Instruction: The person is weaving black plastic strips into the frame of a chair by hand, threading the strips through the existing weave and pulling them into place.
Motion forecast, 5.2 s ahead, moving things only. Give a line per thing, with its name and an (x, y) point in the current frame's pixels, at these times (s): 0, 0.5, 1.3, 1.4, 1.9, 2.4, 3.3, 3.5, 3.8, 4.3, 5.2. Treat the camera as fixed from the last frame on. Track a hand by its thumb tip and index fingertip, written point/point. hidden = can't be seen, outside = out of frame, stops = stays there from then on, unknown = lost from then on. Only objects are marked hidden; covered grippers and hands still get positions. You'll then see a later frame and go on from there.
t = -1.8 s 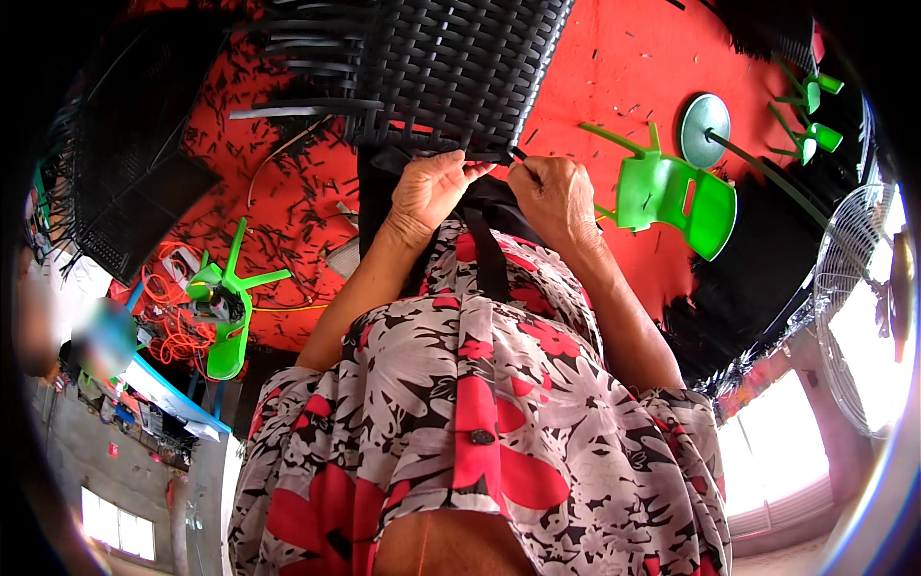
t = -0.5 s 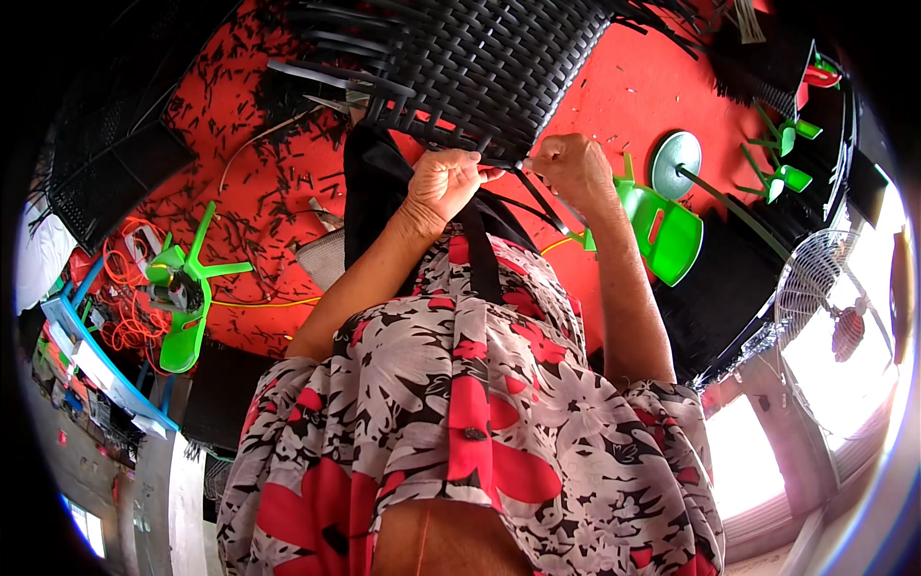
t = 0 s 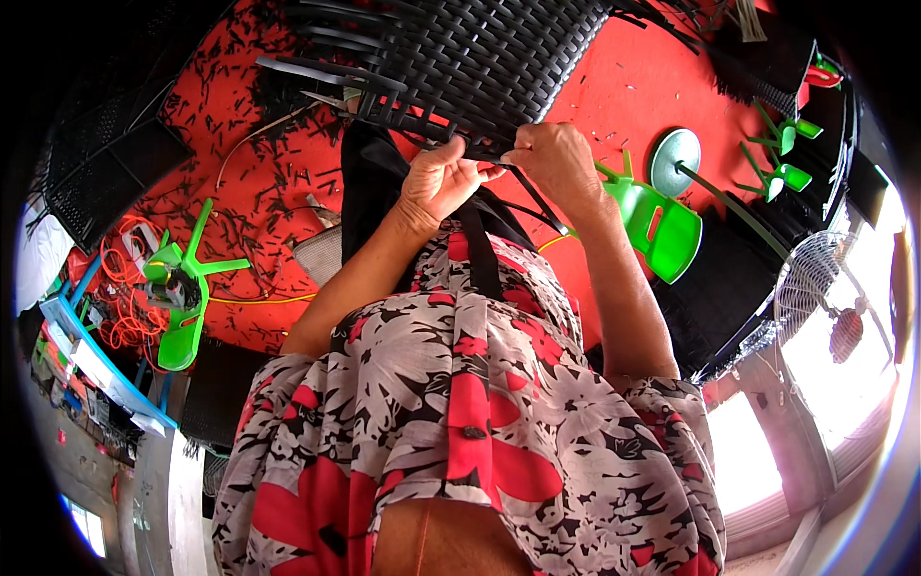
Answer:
black plastic weaving strip: (512, 167) (493, 161) (483, 160) (482, 160) (478, 155) (468, 148) (473, 146) (475, 147) (473, 148) (457, 147) (439, 139)
left hand: (451, 134)/(479, 116) (418, 120)/(473, 105) (469, 162)/(471, 143) (471, 162)/(474, 143) (471, 154)/(469, 123) (449, 134)/(448, 112) (455, 137)/(446, 108) (455, 140)/(449, 109) (458, 141)/(453, 108) (447, 149)/(448, 115) (420, 125)/(417, 98)
right hand: (510, 158)/(530, 154) (495, 165)/(490, 153) (498, 162)/(495, 153) (498, 162)/(495, 153) (490, 161)/(484, 146) (487, 129)/(487, 122) (490, 142)/(495, 133) (496, 143)/(501, 138) (487, 137)/(493, 132) (463, 136)/(461, 125) (449, 117)/(460, 121)

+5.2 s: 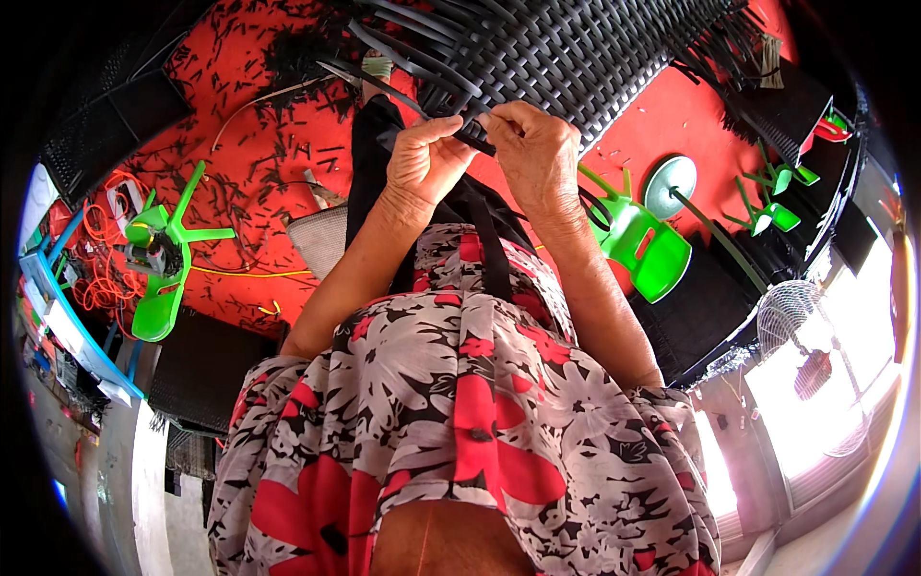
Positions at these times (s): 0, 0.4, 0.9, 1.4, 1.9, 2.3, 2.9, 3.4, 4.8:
black plastic weaving strip: (472, 138) (465, 132) (468, 130) (497, 126) (487, 104) (486, 102) (466, 90) (467, 94) (458, 108)
left hand: (454, 120)/(455, 92) (462, 116)/(464, 86) (469, 112)/(469, 88) (494, 148)/(495, 128) (462, 74)/(488, 73) (472, 73)/(492, 72) (450, 61)/(487, 80) (446, 60)/(482, 74) (441, 91)/(434, 82)
right hand: (489, 119)/(497, 125) (486, 114)/(496, 118) (508, 122)/(506, 111) (521, 125)/(517, 119) (500, 115)/(506, 94) (500, 112)/(504, 86) (475, 108)/(475, 96) (474, 87)/(478, 86) (486, 110)/(492, 108)

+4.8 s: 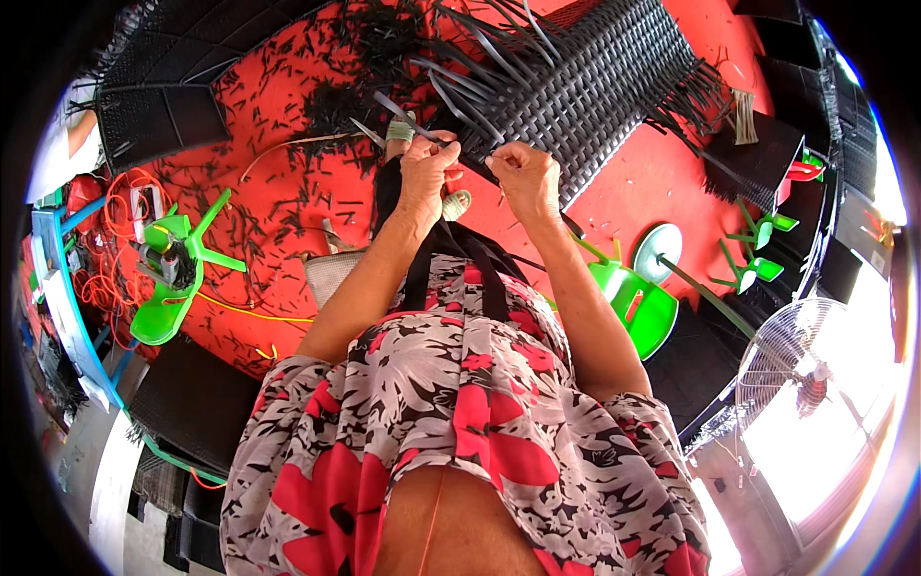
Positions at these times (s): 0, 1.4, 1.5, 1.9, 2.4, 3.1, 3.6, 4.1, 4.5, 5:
black plastic weaving strip: (469, 160) (476, 159) (478, 153) (483, 139) (462, 153) (438, 140) (404, 137) (431, 154) stops
left hand: (457, 145)/(452, 138) (470, 162)/(469, 153) (475, 154)/(474, 145) (482, 133)/(472, 133) (462, 135)/(449, 135) (427, 121)/(426, 120) (347, 100)/(363, 88) (390, 110)/(388, 102) (419, 112)/(418, 115) (359, 69)/(359, 70)
right hand: (492, 162)/(496, 161) (484, 152)/(489, 156) (491, 148)/(494, 152) (493, 148)/(493, 143) (498, 168)/(520, 146) (517, 221)/(541, 184) (488, 188)/(502, 144) (472, 213)/(481, 195) (520, 212)/(556, 195) (537, 222)/(560, 197)

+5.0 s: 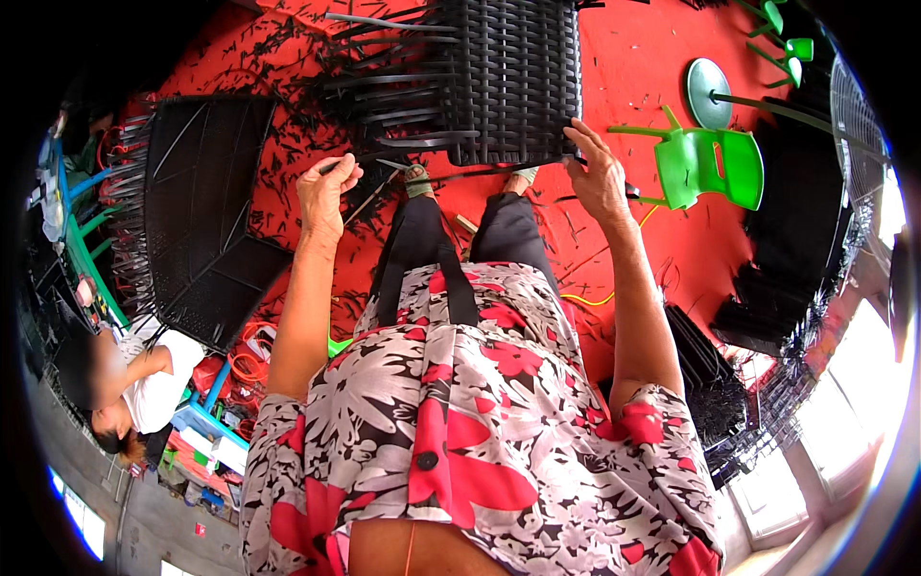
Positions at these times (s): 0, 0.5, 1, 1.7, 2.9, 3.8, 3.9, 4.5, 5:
black plastic weaving strip: (453, 174) (464, 171) (459, 172) (487, 135) (491, 152) (504, 152) (511, 151) (481, 167) (469, 135)
left hand: (349, 156)/(349, 155) (426, 167)/(425, 141) (429, 168)/(429, 165) (462, 149)/(463, 150) (472, 145)/(468, 142) (494, 153)/(489, 153) (499, 152)/(493, 151) (423, 107)/(428, 111) (434, 111)/(455, 112)
right hand: (567, 160)/(569, 128) (506, 148)/(504, 139) (490, 182)/(484, 168) (508, 145)/(511, 142) (516, 157)/(515, 156) (524, 146)/(525, 149) (527, 146)/(532, 152) (511, 145)/(517, 95) (554, 120)/(580, 89)

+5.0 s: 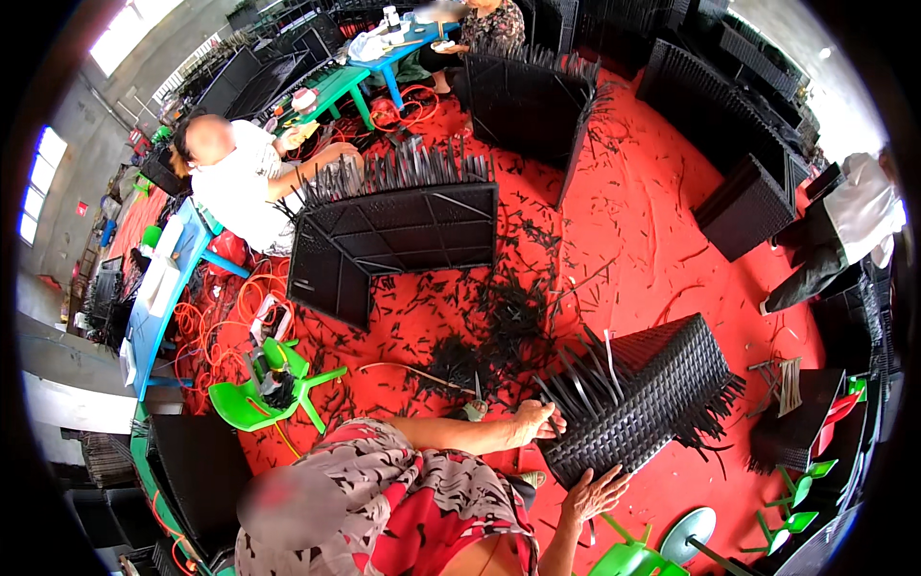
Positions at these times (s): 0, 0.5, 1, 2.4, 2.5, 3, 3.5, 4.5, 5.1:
black plastic weaving strip: (550, 432) (542, 434) (541, 459) (597, 495) (605, 490) (639, 537) (611, 516) (586, 512) (577, 514)
left hand: (553, 402)/(558, 414) (546, 397)/(547, 407) (536, 413)/(534, 401) (579, 495)/(575, 492) (614, 482)/(615, 480) (595, 480)/(591, 466) (565, 485)/(569, 467) (583, 485)/(586, 463) (576, 493)/(581, 478)
right hand: (592, 469)/(622, 467) (590, 467)/(620, 464) (582, 495)/(608, 471) (606, 511)/(599, 498) (608, 498)/(593, 484) (669, 507)/(666, 491) (613, 518)/(610, 517) (600, 512)/(602, 508) (590, 514)/(590, 514)

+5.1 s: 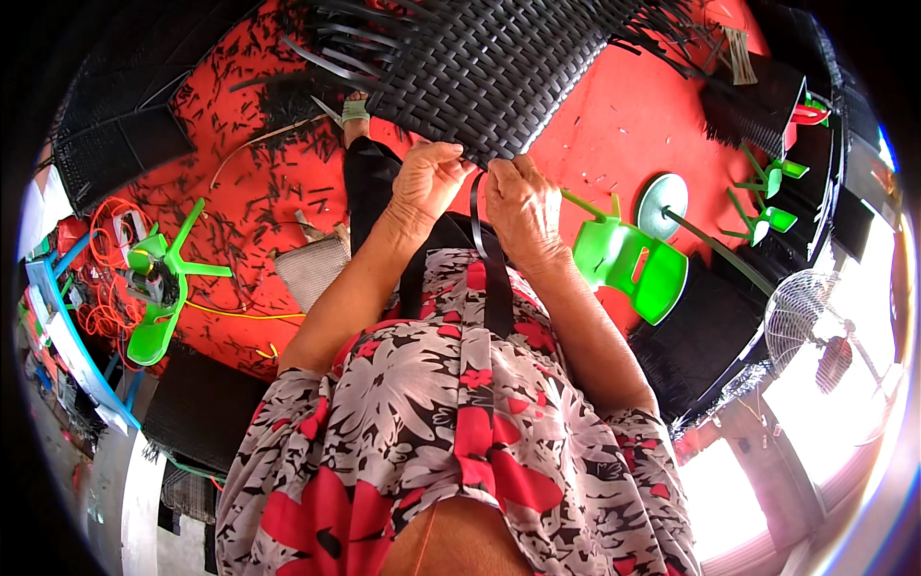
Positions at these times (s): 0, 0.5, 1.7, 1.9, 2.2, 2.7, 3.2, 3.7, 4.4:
black plastic weaving strip: (476, 180) (473, 176) (479, 172) (484, 186) (482, 174) (438, 40) (448, 84) (424, 48) hidden
left hand: (458, 148)/(454, 123) (448, 139)/(458, 126) (478, 159)/(465, 162) (483, 172)/(480, 169) (448, 152)/(451, 146) unknown
right hand: (497, 173)/(497, 173) (499, 165)/(504, 162) (502, 161)/(502, 159) (502, 174)/(505, 182) (500, 159)/(491, 145) (445, 54)/(431, 32) (451, 98)/(443, 59) (434, 56)/(424, 35) (587, 146)/(582, 134)

